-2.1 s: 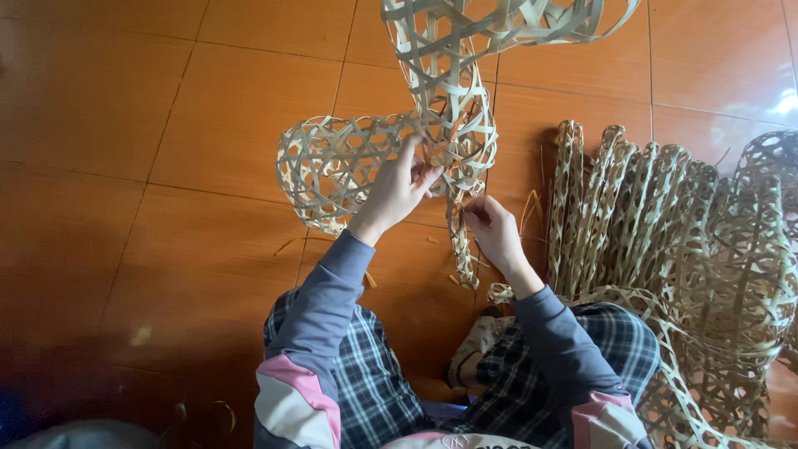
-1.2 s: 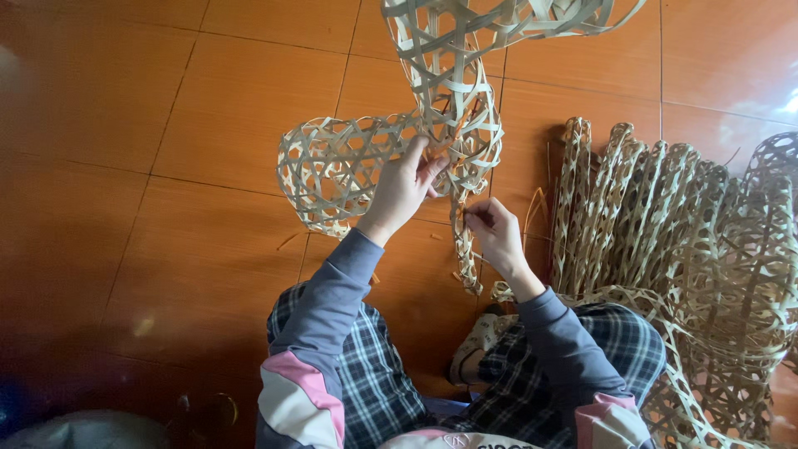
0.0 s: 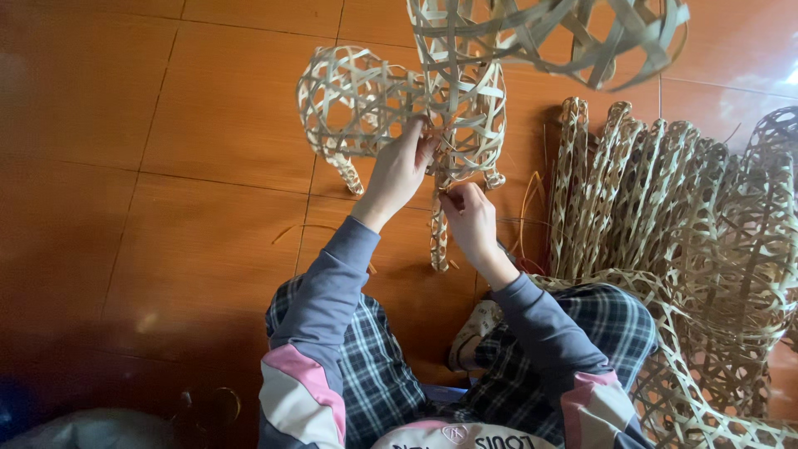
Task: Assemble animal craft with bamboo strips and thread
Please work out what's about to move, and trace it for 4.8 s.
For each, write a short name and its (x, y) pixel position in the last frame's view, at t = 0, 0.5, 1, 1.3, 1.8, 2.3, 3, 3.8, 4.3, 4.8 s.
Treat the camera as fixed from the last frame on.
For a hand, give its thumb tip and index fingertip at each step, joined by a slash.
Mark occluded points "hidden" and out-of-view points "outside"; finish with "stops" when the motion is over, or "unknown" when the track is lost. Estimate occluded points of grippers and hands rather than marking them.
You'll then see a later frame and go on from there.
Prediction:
woven bamboo animal frame: (430, 81) (373, 114) (379, 88) (380, 96) (388, 67) (396, 73) (413, 72) stops
thin red-tipped bamboo stick: hidden hidden hidden hidden hidden (545, 216) (559, 172) (543, 170) (534, 175) (537, 176)
long woven bamboo lattice band: (648, 293) (648, 293) (718, 288) (721, 295) stops
narrow woven bamboo tube: (567, 181) (567, 181) (569, 149) (546, 168) (546, 168) (547, 162) (579, 145) stops
left hand: (438, 137)/(433, 121) (394, 132)/(385, 109) (410, 102)/(402, 84) (401, 109)/(398, 84) (406, 110)/(395, 86) (414, 125)/(399, 96) (419, 121)/(431, 134) (466, 171)/(473, 167) (463, 173)/(469, 173) (477, 188)/(481, 190)
right hand: (444, 196)/(452, 195) (440, 215)/(436, 200) (536, 250)/(544, 242) (570, 232)/(579, 233) (539, 247)/(539, 244) (553, 233)/(555, 234) (535, 173)/(529, 168) (490, 170)/(492, 168) (485, 172)/(482, 169) (481, 187)/(479, 185)

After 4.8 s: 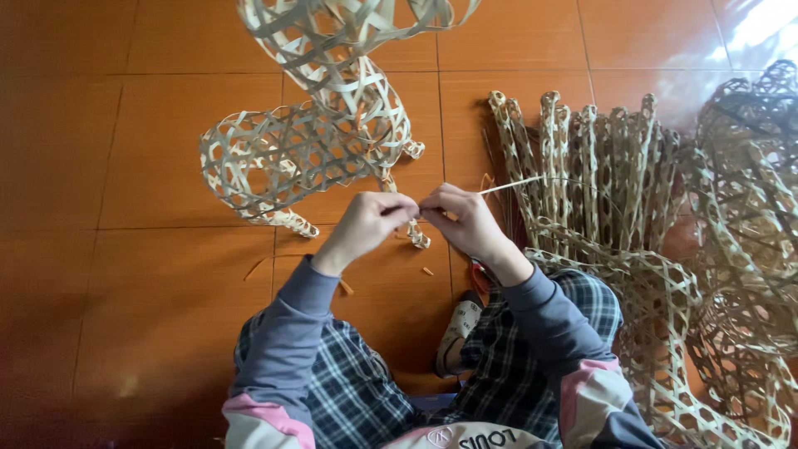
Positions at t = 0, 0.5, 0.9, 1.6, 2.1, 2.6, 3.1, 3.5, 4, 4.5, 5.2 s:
woven bamboo animal frame: (330, 118) (330, 118) (330, 118) (330, 118) (330, 118) (330, 118) (330, 104) (327, 101) (333, 105) stops
thin red-tipped bamboo stick: (471, 195) (485, 183) (474, 185) (472, 209) (423, 238) (413, 206) (382, 152) (377, 155) (381, 158) (382, 161) (387, 167)
short red stick piece: hidden hidden (341, 207) (352, 238) (397, 268) stops
short red stick piece: hidden hidden (343, 214) (346, 248) (380, 272) (408, 293) stops
left hand: (417, 214)/(421, 215) (377, 191)/(375, 192) (412, 195)/(418, 186) (418, 227)/(421, 223) (419, 250)/(418, 231) (401, 199)/(404, 200) (367, 157)/(329, 137) (368, 151)/(338, 146) (366, 153)/(341, 131) (371, 153)/(345, 138) (373, 151)/(358, 141)
right hand: (421, 212)/(419, 211) (458, 191)/(460, 178) (448, 195)/(454, 191) (434, 216)/(434, 214) (433, 239)/(427, 239) (425, 218)/(422, 216) (413, 163)/(410, 165) (402, 169)/(404, 164) (403, 174)/(404, 174) (403, 180)/(399, 176) (407, 185)/(404, 181)

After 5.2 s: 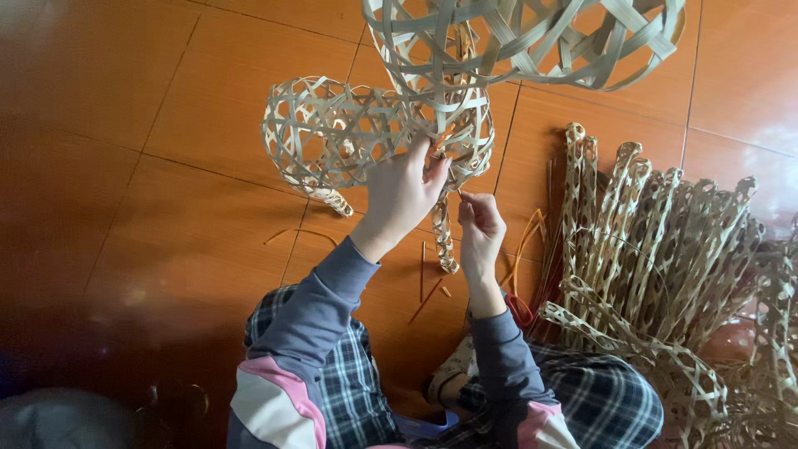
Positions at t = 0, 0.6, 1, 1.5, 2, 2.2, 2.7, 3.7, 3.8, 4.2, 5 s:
woven bamboo animal frame: (424, 102) (420, 105) (423, 104) (420, 106) (422, 107) (420, 106) (424, 108) (417, 102) (417, 104) (414, 118) (425, 106)
left hand: (444, 159)/(433, 144) (440, 155)/(432, 151) (441, 158)/(428, 157) (442, 157)/(435, 152) (447, 158)/(433, 158) (447, 159)/(431, 160) (450, 159)/(432, 161) (441, 162)/(429, 168) (440, 161)/(429, 167) (437, 165)/(428, 163) (446, 157)/(434, 154)

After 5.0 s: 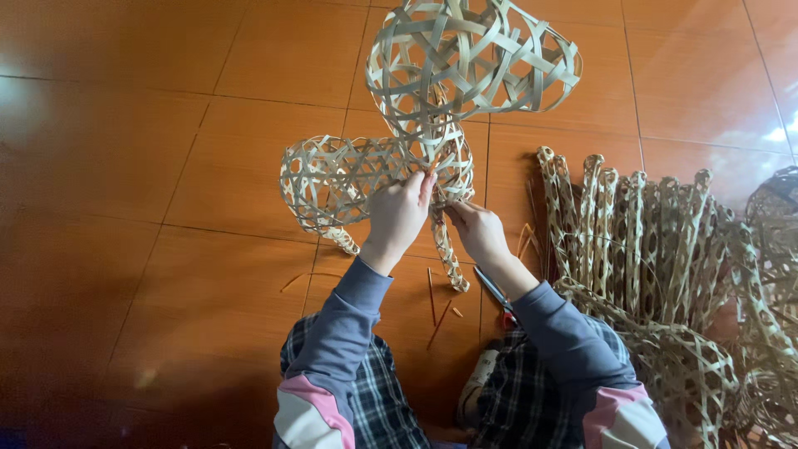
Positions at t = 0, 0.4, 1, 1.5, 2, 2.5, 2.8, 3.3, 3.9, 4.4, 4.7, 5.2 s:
woven bamboo animal frame: (411, 143) (414, 144) (399, 165) (391, 162) (390, 148) (405, 140) (403, 150) (440, 185) (430, 182) (448, 184) stops
short orange tie strip: hidden hidden hidden hidden hidden (421, 310) (430, 300) (447, 279) (475, 247) hidden hidden hidden
left hand: (435, 178)/(424, 178) (437, 150)/(425, 148) (433, 152)/(441, 149) (430, 153)/(426, 144) (431, 153)/(432, 156) (431, 154)/(430, 154) (431, 147)/(435, 156) (383, 152)/(387, 167) (392, 210)/(391, 194) (410, 213)/(403, 214) (398, 212)/(400, 202) (391, 215)/(397, 205)
right hand: (445, 210)/(449, 206) (451, 213)/(452, 212) (483, 209)/(475, 201) (454, 314)/(458, 319) (388, 320)/(390, 326) (413, 304)/(407, 305) (460, 266)/(456, 261) (462, 238)/(473, 219) (454, 233)/(453, 224) (465, 212)/(462, 199) (460, 226)/(460, 215) (457, 228)/(458, 230)

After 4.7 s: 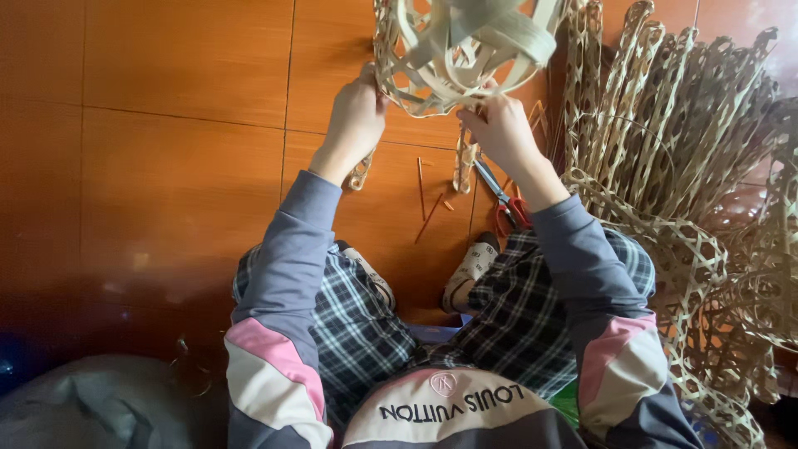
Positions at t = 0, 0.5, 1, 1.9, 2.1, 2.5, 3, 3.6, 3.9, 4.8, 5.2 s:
woven bamboo animal frame: (449, 56) (446, 52) (444, 52) (455, 45) (475, 50) (461, 48) (466, 40) (465, 37) (468, 35) outside outside
left hand: (381, 94)/(383, 79) (372, 99)/(379, 85) (388, 100)/(385, 87) (386, 94)/(387, 77) (387, 86)/(393, 72) (390, 92)/(397, 73) (401, 112)/(386, 88) (401, 103)/(380, 86) (393, 110)/(380, 75) (404, 118)/(395, 107) (407, 128)/(392, 115)
right hand: (462, 115)/(464, 98) (460, 118)/(460, 122) (471, 105)/(470, 100) (467, 121)/(469, 107) (494, 122)/(511, 141) (480, 115)/(474, 85) (479, 121)/(479, 93) (477, 124)/(490, 113) (487, 132)/(501, 129) (468, 143)/(460, 100) (451, 169)/(447, 159)

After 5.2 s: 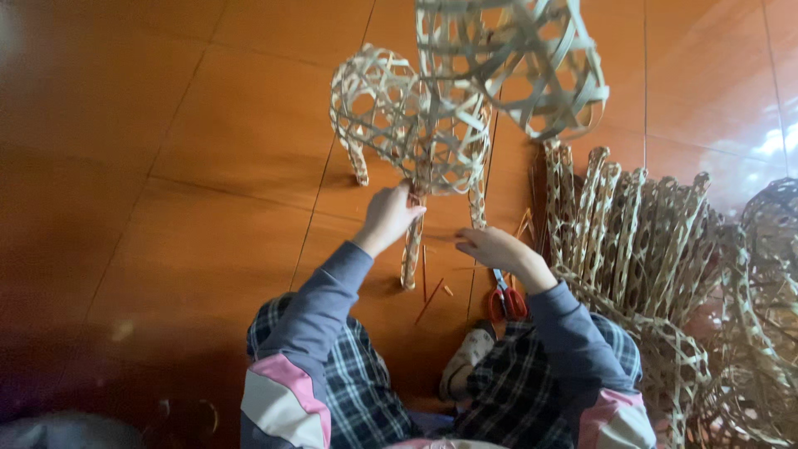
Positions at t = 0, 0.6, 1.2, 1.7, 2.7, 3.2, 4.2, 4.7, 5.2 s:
woven bamboo animal frame: (443, 115) (445, 113) (456, 116) (453, 119) (471, 116) (460, 140) (466, 142) (460, 140) (454, 115)
short orange tie strip: hidden hidden (488, 249) (488, 253) (497, 257) (447, 263) (440, 224) (435, 234) hidden
left hand: (424, 207)/(413, 198) (420, 231)/(407, 220) (402, 202)/(393, 200) (403, 202)/(394, 192) (400, 201)/(387, 193) (438, 251)/(427, 263) (420, 209)/(418, 197) (424, 214)/(425, 202) (417, 206)/(421, 201)
right hand: (457, 243)/(453, 237) (481, 209)/(490, 199) (469, 210)/(479, 204) (462, 212)/(472, 197) (481, 226)/(486, 215) (457, 262)/(438, 270) (436, 221)/(446, 213) (428, 250)/(436, 233) (488, 190)/(512, 175)

